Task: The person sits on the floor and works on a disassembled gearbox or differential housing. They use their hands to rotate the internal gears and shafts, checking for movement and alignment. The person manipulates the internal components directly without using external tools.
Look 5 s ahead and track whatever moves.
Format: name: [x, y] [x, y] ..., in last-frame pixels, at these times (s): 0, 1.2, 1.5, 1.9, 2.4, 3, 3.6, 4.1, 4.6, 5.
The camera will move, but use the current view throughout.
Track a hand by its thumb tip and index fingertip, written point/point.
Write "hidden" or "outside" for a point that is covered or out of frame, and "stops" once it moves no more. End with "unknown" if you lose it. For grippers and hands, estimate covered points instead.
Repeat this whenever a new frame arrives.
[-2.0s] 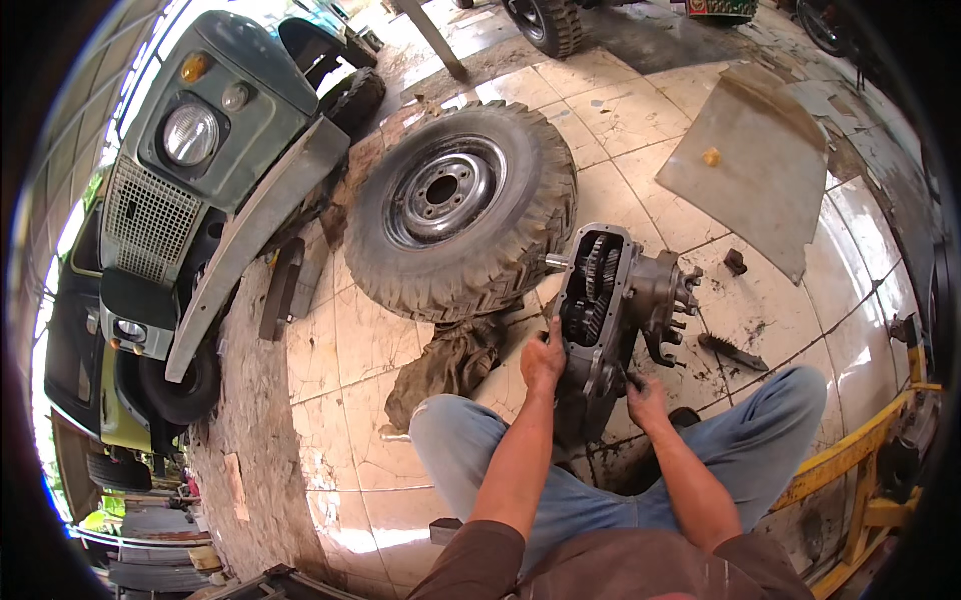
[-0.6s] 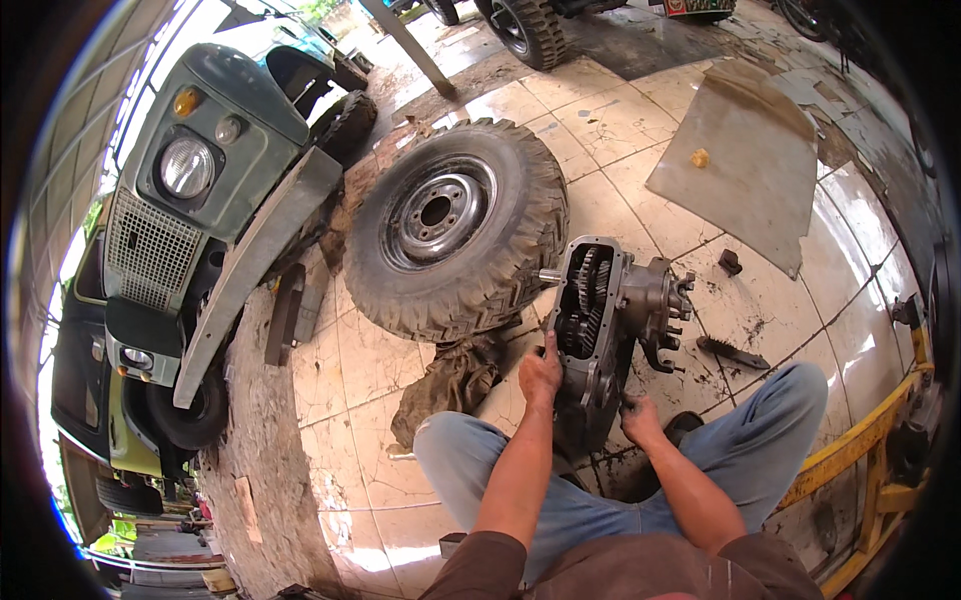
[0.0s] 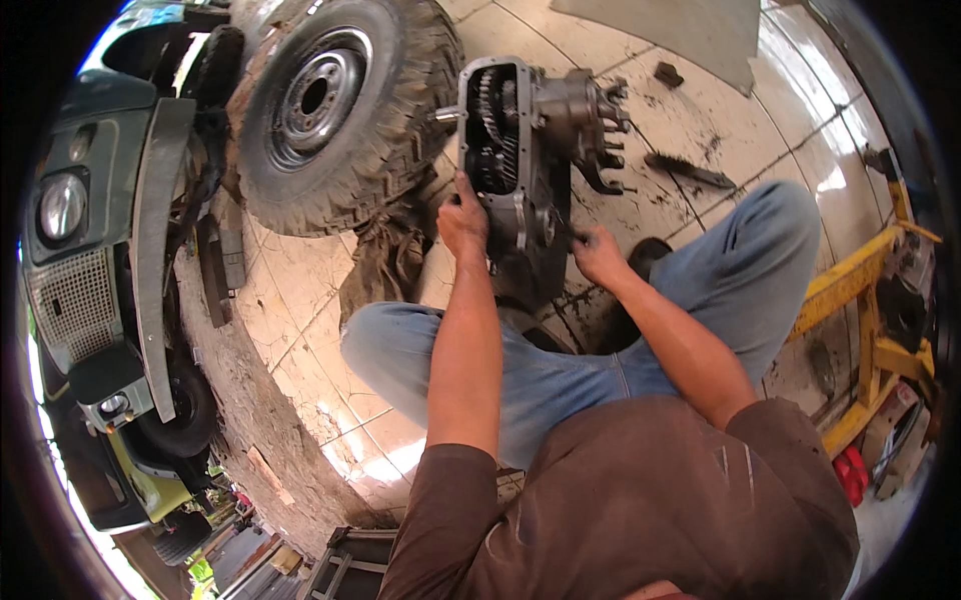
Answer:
small metal wrench: [574, 232] [566, 236] [563, 238] [565, 243] [566, 242] [572, 242] [561, 233] [567, 270] [569, 225] [566, 242]
right hand: [571, 239]/[569, 228] [566, 243]/[561, 231] [564, 247]/[558, 233] [566, 257]/[562, 249] [566, 257]/[559, 248] [571, 251]/[568, 242] [557, 240]/[553, 227] [569, 275]/[564, 268] [569, 255]/[566, 237] [563, 251]/[561, 246]

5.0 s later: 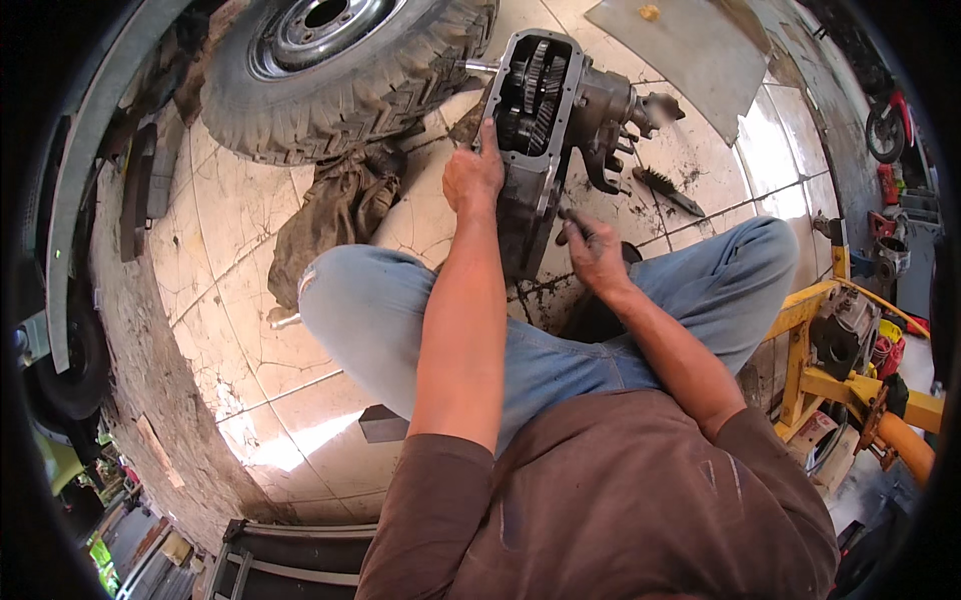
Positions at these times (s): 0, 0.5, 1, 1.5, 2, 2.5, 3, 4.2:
metal gearbox housing with exposed gears: [551, 130] [548, 124] [545, 127] [538, 125] [531, 122] stops
small metal wrench: [572, 219] [574, 214] [560, 226] [555, 213] [567, 173] [554, 193] [548, 227] [555, 195]
left hand: [490, 121]/[470, 160] [484, 121]/[461, 161] [481, 122]/[460, 160] [481, 121]/[455, 157] [474, 123]/[453, 160] stops
right hand: [569, 226]/[564, 221] [569, 225]/[563, 219] [567, 228]/[558, 223] [552, 221]/[543, 210] [569, 182]/[562, 172] [565, 204]/[548, 198] [555, 232]/[548, 228] [558, 201]/[547, 197]

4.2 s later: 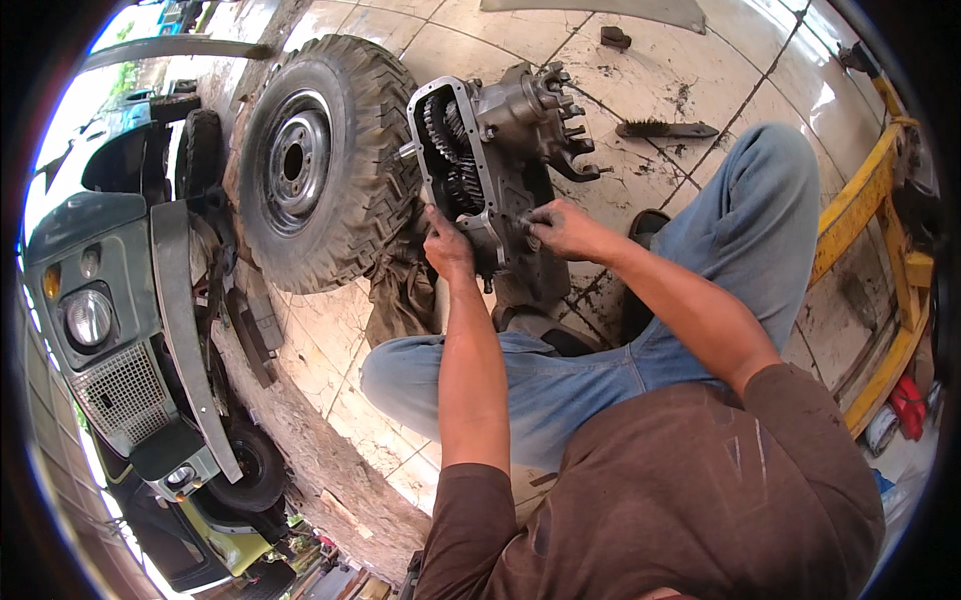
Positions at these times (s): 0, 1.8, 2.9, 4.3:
right hand: [535, 229]/[529, 226] [543, 239]/[536, 234] [542, 243]/[538, 239] [545, 249]/[543, 244]

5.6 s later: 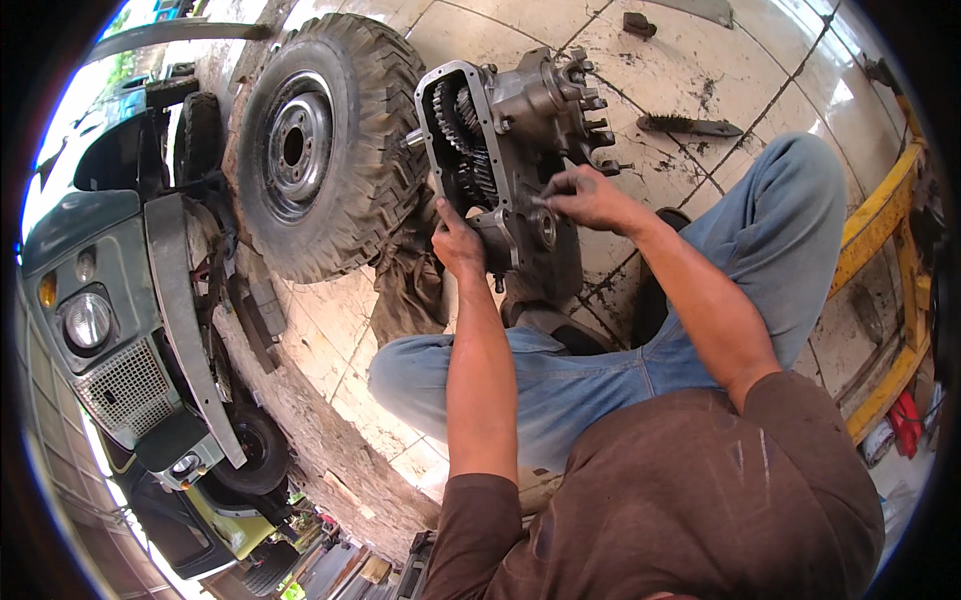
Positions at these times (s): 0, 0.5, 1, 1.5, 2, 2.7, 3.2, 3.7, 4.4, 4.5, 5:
small metal wrench: [545, 201] [536, 201] [565, 200] [566, 199] [567, 198] [550, 207] [549, 207] [553, 198] [555, 199] [553, 198] [542, 195]
right hand: [556, 202]/[548, 191] [544, 198]/[540, 191] [556, 203]/[554, 188] [570, 205]/[569, 194] [569, 211]/[567, 198] [551, 204]/[548, 200] [555, 210]/[549, 206] [554, 205]/[549, 198] [564, 209]/[558, 198] [567, 207]/[562, 199] [550, 203]/[546, 194]

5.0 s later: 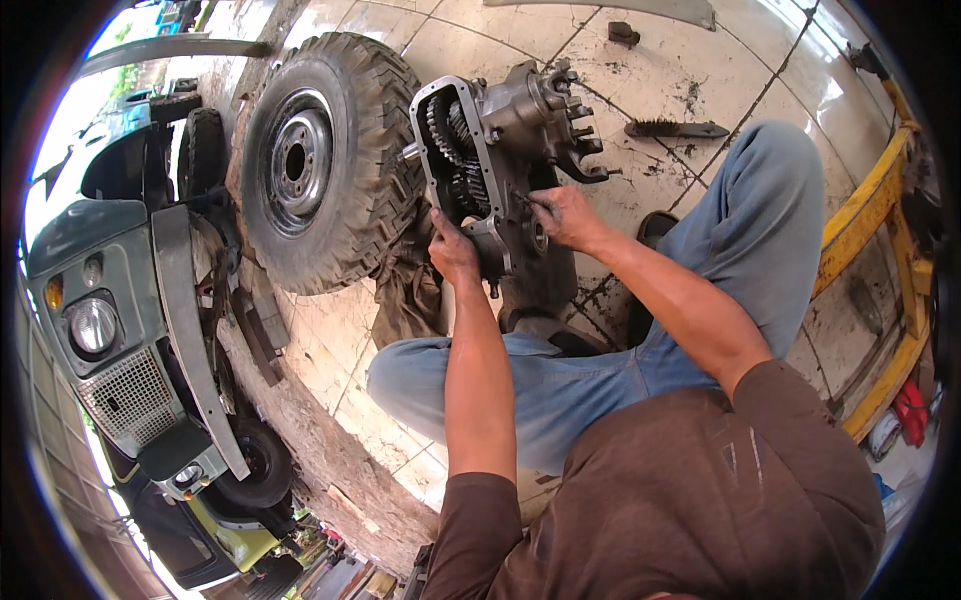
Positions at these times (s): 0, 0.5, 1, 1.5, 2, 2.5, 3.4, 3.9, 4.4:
right hand: [542, 210]/[537, 202] [546, 221]/[539, 214] [546, 213]/[538, 209] [550, 214]/[539, 206] [543, 225]/[540, 218] [542, 226]/[543, 222] [558, 212]/[560, 207] [542, 224]/[540, 222] [556, 207]/[555, 201]

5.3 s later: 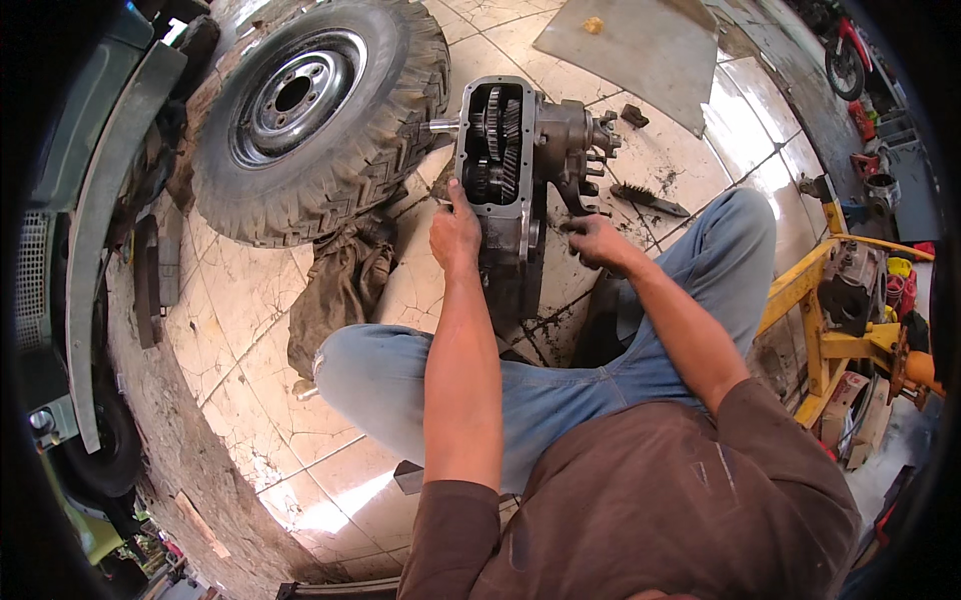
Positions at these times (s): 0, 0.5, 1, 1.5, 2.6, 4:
metal gearbox housing with exposed gears: [520, 167] [511, 170] [507, 169] [496, 173] [504, 168] [510, 170]
small metal wrench: [565, 228] [580, 189] hidden hidden [596, 197] [624, 127]
left hand: [454, 182]/[452, 217] [460, 179]/[453, 215] [443, 186]/[434, 222] [429, 187]/[428, 227] [442, 186]/[433, 224] [428, 252]/[442, 277]
right hand: [570, 238]/[561, 233] [599, 199]/[598, 195] [591, 205]/[589, 200] [579, 206]/[578, 198] [610, 203]/[602, 201] [598, 119]/[611, 146]

